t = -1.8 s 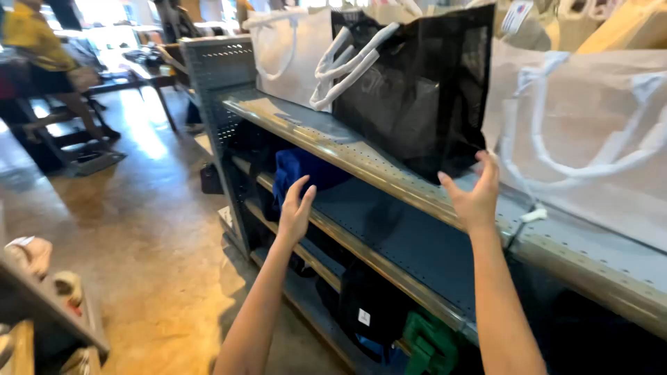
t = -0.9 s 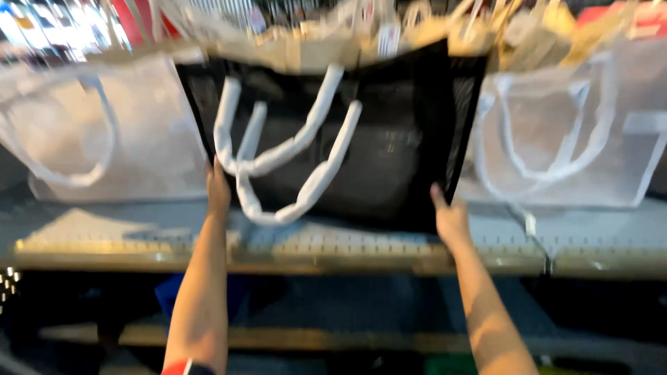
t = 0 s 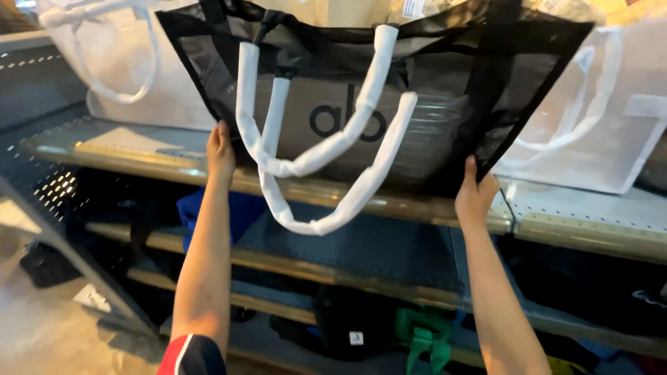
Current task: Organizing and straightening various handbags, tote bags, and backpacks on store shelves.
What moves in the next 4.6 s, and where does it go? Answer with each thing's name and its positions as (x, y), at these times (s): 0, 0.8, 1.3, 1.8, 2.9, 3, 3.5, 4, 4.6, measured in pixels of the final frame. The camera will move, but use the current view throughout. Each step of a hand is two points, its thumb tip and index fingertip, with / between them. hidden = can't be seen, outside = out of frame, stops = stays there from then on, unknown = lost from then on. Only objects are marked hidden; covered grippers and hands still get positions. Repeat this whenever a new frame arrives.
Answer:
black mesh tote with white handles: (354, 109) (416, 236) outside outside outside outside outside (549, 367) (648, 220)
white mesh tote bag: (584, 120) (584, 120) (584, 120) (584, 120) (584, 120) (584, 120) (584, 120) (584, 120) (536, 93)
left hand: (222, 122)/(231, 134) (223, 238)/(228, 230) outside outside (295, 372)/(301, 351) (291, 373)/(301, 353) outside/(290, 369) (350, 297)/(367, 266) (409, 100)/(383, 75)
right hand: (471, 157)/(467, 177) (606, 323)/(585, 327) outside outside outside outside outside outside outside

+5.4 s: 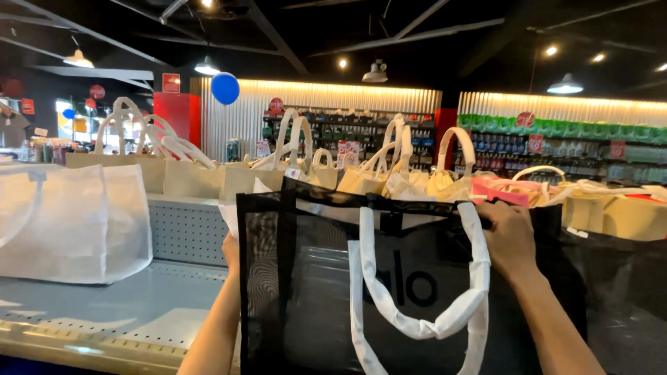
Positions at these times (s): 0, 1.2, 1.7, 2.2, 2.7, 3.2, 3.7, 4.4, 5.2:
black mesh tote with white handles: (401, 286) (391, 274) (418, 255) (413, 273) (407, 268) (397, 266) (406, 298) stops
white mesh tote bag: (233, 217) (207, 284) stops
left hand: (247, 232)/(243, 226) (277, 262)/(278, 236) (300, 236)/(296, 254) (296, 256)/(294, 274) (325, 269)/(309, 247) (326, 280)/(304, 257) (414, 324)/(400, 293) outside outside
right hand: (464, 216)/(468, 212) (451, 204)/(454, 206) (468, 181)/(473, 182) (467, 245)/(489, 220) (465, 273)/(494, 250) (462, 282)/(488, 262) outside/(617, 366) outside outside

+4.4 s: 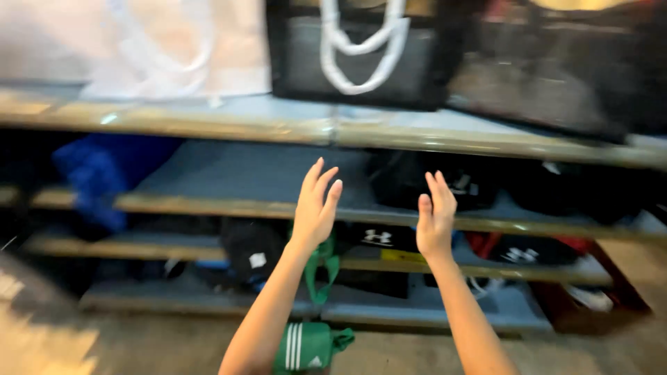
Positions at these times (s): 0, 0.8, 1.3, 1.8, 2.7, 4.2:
green duffel bag with white stripes: (323, 255) (323, 255) (323, 255) (323, 255) (320, 245) (333, 290)
left hand: (338, 185)/(335, 169) (142, 301)/(125, 286) (317, 228)/(312, 214) (337, 234)/(334, 222) (316, 250)/(303, 240) (338, 339)/(329, 331)
right hand: (423, 197)/(429, 175) (266, 242)/(254, 218) (417, 236)/(410, 219) (429, 247)/(424, 233) (325, 253)/(338, 239) (373, 332)/(375, 322)

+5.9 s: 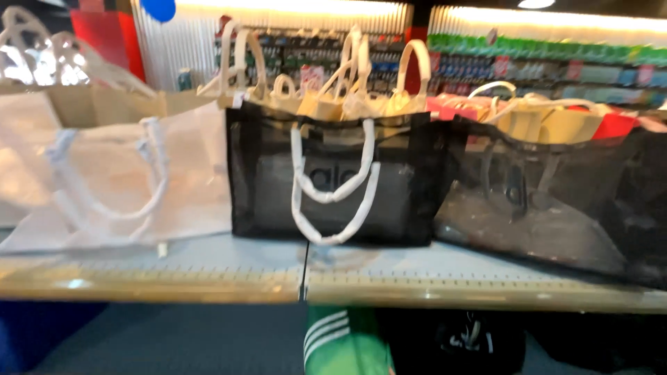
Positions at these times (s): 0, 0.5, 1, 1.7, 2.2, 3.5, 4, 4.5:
green duffel bag with white stripes: hidden hidden (340, 334) (344, 357) stops

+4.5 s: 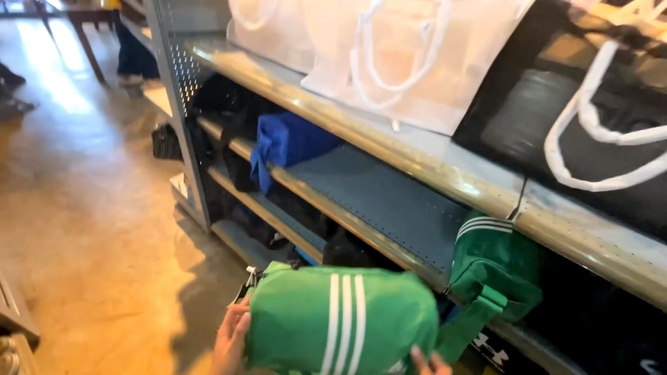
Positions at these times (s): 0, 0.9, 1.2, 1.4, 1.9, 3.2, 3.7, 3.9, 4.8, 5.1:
green duffel bag with white stripes: (342, 321) (412, 245) (418, 221) (418, 222) (422, 230) hidden hidden hidden hidden hidden
left hand: (248, 310)/(255, 307) (421, 317)/(386, 275) (432, 280)/(431, 264) (424, 247)/(429, 248) (325, 255)/(335, 250) (35, 144)/(42, 140) outside outside/(1, 49) (55, 45)/(64, 40) (77, 58)/(86, 51)

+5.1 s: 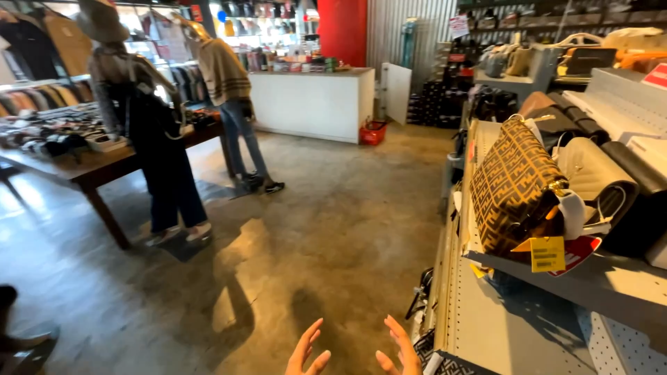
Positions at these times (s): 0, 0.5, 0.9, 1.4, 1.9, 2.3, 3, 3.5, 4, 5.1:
brown monogram handbag: (516, 185) (516, 185) (516, 185) (516, 185) (516, 185) (516, 185) (532, 178) (468, 145) (407, 250) (490, 302)
left hand: (327, 354)/(317, 322) (347, 317)/(352, 302) (351, 246)/(357, 228) (387, 228)/(402, 219) (425, 221)/(442, 214) (439, 188)/(460, 181) (517, 166)/(551, 157) (456, 152)/(482, 130) (399, 241)/(420, 230) (456, 275)/(475, 269)
right hand: (379, 353)/(388, 321) (411, 333)/(404, 319) (403, 261)/(427, 249) (423, 262)/(455, 260) (448, 259)/(478, 260) (455, 256)/(485, 261) (531, 231)/(585, 256) (454, 221)/(492, 227) (407, 308)/(431, 332) (473, 332)/(493, 344)

